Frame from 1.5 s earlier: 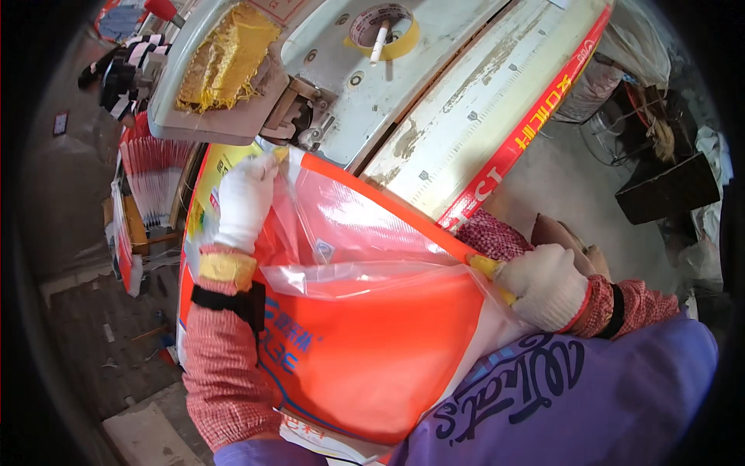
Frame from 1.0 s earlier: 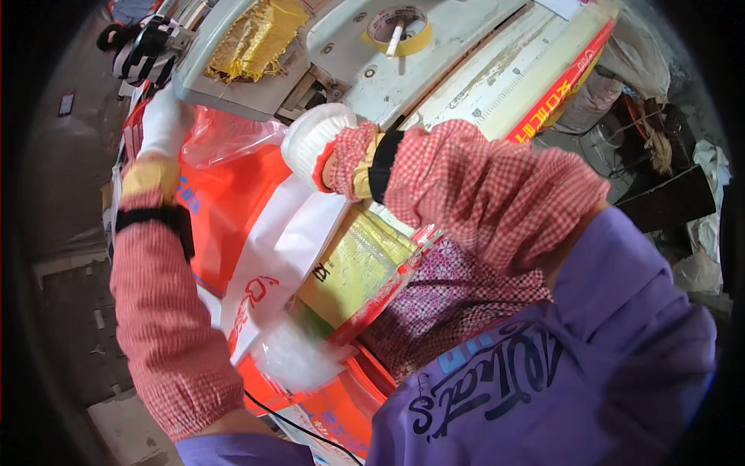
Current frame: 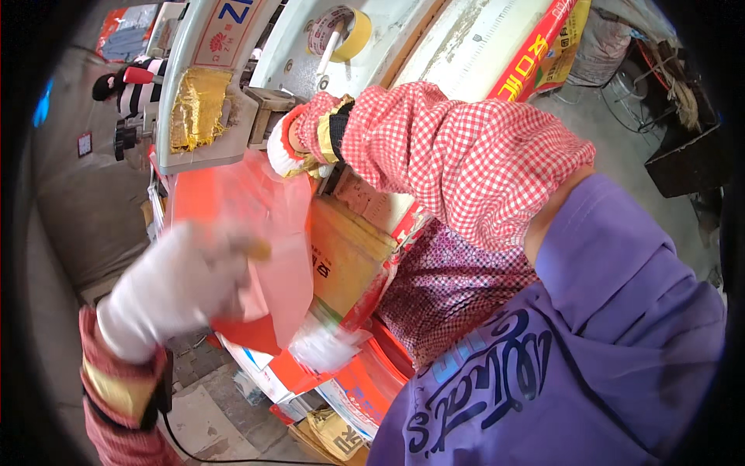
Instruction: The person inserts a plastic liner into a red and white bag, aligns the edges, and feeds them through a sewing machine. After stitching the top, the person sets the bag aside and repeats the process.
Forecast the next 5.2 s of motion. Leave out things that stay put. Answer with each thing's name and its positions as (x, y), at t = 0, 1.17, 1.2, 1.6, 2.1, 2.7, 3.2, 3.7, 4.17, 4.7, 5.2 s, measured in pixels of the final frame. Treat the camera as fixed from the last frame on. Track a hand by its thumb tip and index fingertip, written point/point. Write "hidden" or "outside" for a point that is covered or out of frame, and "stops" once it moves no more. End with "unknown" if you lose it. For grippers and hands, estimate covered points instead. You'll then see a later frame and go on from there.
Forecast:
red and white bag with clear liner: (244, 221) (270, 292) (270, 293) (272, 286) (262, 286) (276, 284) (241, 216) (264, 271) (265, 281) (197, 239) (186, 263)
left hand: (248, 283)/(258, 277) (353, 437)/(352, 427) (354, 437)/(354, 427) (378, 395)/(382, 368) (362, 432)/(356, 412) (397, 407)/(393, 403) (322, 360)/(288, 342) (445, 350)/(429, 347) (243, 264)/(239, 249) (329, 242)/(316, 233) (243, 330)/(240, 340)
right hand: (295, 169)/(293, 165) (341, 206)/(333, 187) (341, 209)/(329, 190) (351, 226)/(329, 201) (320, 209)/(321, 195) (293, 225)/(303, 224) (311, 175)/(305, 184) (305, 184)/(297, 199) (320, 210)/(326, 205) (303, 190)/(310, 174) (300, 205)/(295, 189)

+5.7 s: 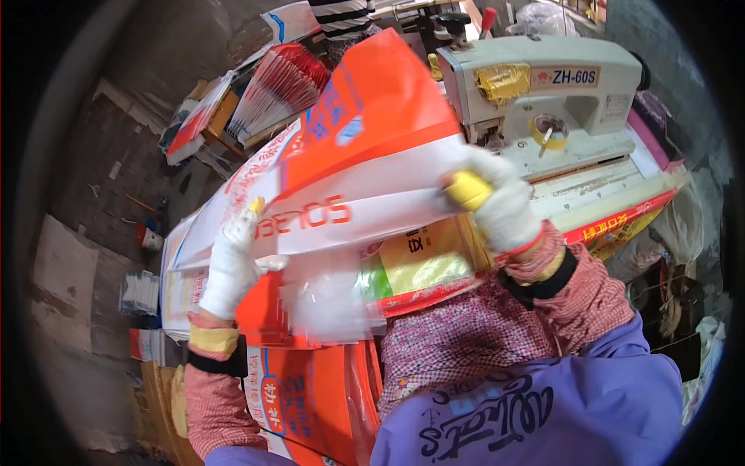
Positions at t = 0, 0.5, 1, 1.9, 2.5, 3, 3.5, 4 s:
red and white bag with clear liner: (320, 175) (295, 251) (294, 296) (286, 297) (276, 357) (233, 407) (277, 412) (279, 403)
left hand: (286, 263)/(263, 201) (218, 316)/(221, 308) (283, 198)/(291, 191) (378, 270)/(369, 254) (333, 414)/(357, 405) outside/(305, 460) (381, 452)/(383, 457) (328, 430)/(317, 433)
right hand: (445, 188)/(437, 183) (421, 377)/(400, 374) (411, 282)/(413, 274) (367, 250)/(367, 244) (392, 186)/(380, 168) (325, 301)/(305, 288) (351, 323)/(347, 316) (390, 330)/(386, 328)

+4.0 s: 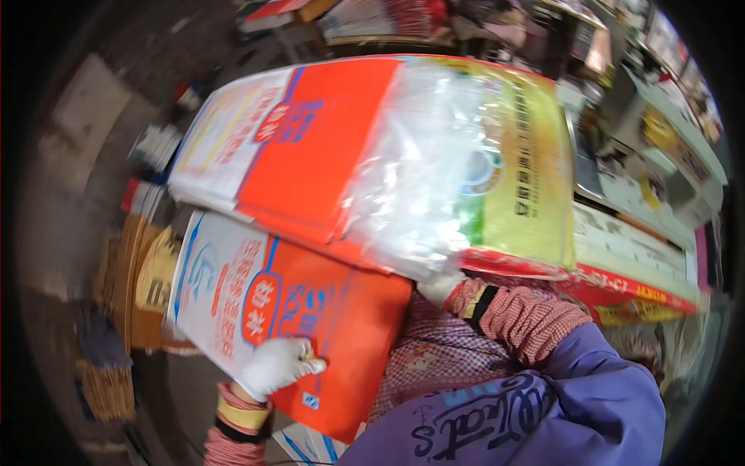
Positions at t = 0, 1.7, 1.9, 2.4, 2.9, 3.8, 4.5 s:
red and white bag with clear liner: (279, 312) (294, 347) stops
red and white bag with clear liner: (285, 134) (303, 124) (311, 166) (350, 203) (337, 210) (465, 200) (419, 203)
left hand: (321, 365)/(304, 363) (312, 119)/(306, 120) (176, 179)/(170, 164) (475, 95)/(491, 48) (441, 58)/(460, 52) (559, 8)/outside (568, 23)/(561, 16)
right hand: (422, 280)/(418, 276) (364, 130)/(352, 120) (417, 117)/(421, 110) (381, 100)/(385, 98) (373, 176)/(355, 152) (569, 253)/(573, 237) (594, 293)/(608, 256)

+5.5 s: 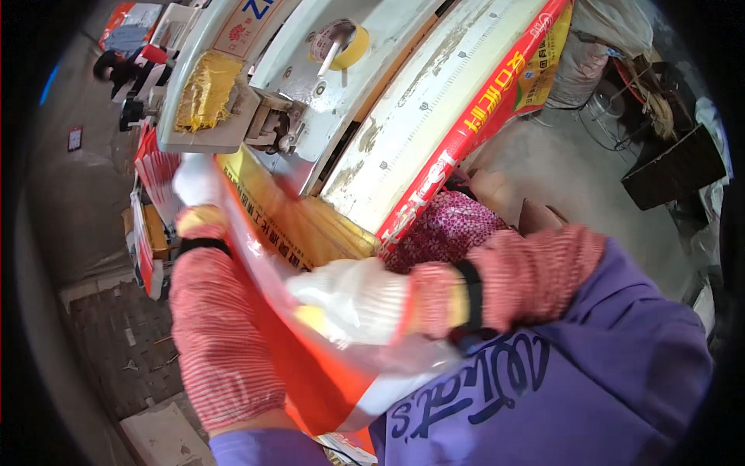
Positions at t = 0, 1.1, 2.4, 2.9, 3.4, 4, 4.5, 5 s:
red and white bag with clear liner: (309, 361) (332, 285) (237, 267) (256, 268) (219, 226) (210, 225) (225, 252) (250, 250)
left hand: (203, 155)/(198, 152) (254, 148)/(253, 148) (210, 226)/(225, 218) (388, 395)/(379, 390) (353, 321)/(332, 296) (339, 329)/(311, 307) (374, 359)/(369, 357) (273, 327)/(255, 294)
right hand: (307, 316)/(305, 300) (410, 224)/(449, 229) (296, 171)/(300, 161) (308, 225)/(314, 217) (299, 204)/(302, 195) (281, 200)/(295, 207) (273, 211)/(289, 213) (287, 222)/(294, 220)

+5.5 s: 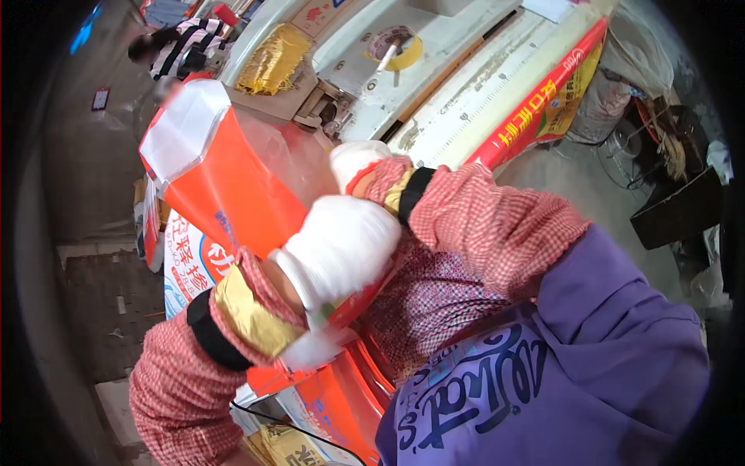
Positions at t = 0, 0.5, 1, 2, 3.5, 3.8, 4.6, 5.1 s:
red and white bag with clear liner: (227, 204) (183, 206) (179, 272) (264, 368) (256, 376) (250, 391) (305, 449) (335, 420)
left hand: (375, 249)/(369, 247) (258, 232)/(256, 228) (203, 307)/(175, 274) (224, 360)/(224, 354) (354, 422)/(354, 407) (343, 412)/(361, 396) outside (422, 424)/(435, 428)
right hand: (338, 180)/(341, 173) (309, 191)/(291, 164) (253, 215)/(265, 208) (324, 308)/(317, 293) (335, 268)/(319, 267) (258, 224)/(243, 212) (298, 361)/(299, 350) (353, 326)/(355, 323)

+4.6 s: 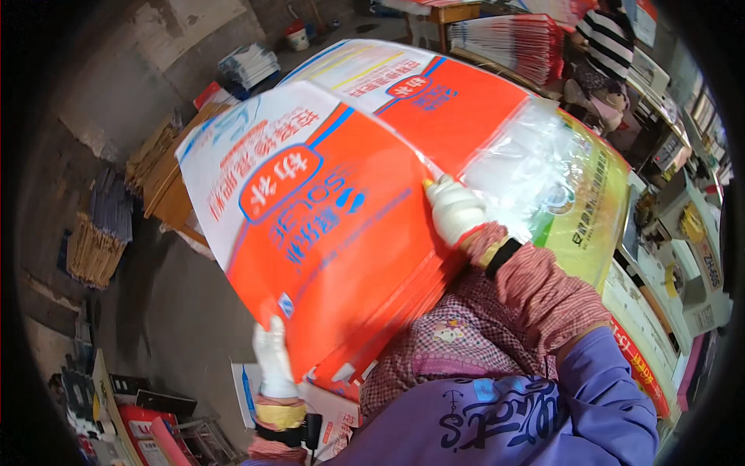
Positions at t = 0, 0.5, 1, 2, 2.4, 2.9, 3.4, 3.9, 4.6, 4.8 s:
red and white bag with clear liner: (309, 210) (325, 235) (326, 230) (364, 270) stops
red and white bag with clear liner: (419, 96) (419, 96) (419, 96) (434, 114) (437, 129) (437, 128) (463, 135) (449, 147) (445, 189) (427, 162)
left hand: (275, 313)/(274, 301) (338, 340)/(330, 353) (306, 323)/(287, 330) (482, 185)/(481, 179) (489, 225)/(490, 213) (466, 97)/(464, 110) (509, 99)/(504, 100) (489, 278)/(488, 268) (581, 163)/(583, 170) (571, 91)/(572, 92)
right hand: (430, 191)/(437, 191) (443, 242)/(445, 243) (469, 252)/(465, 244) (529, 159)/(519, 173) (519, 196)/(519, 204) (525, 196)/(520, 189) (498, 168)/(499, 168) (561, 145)/(544, 143) (497, 161)/(496, 142) (496, 168)/(489, 162)

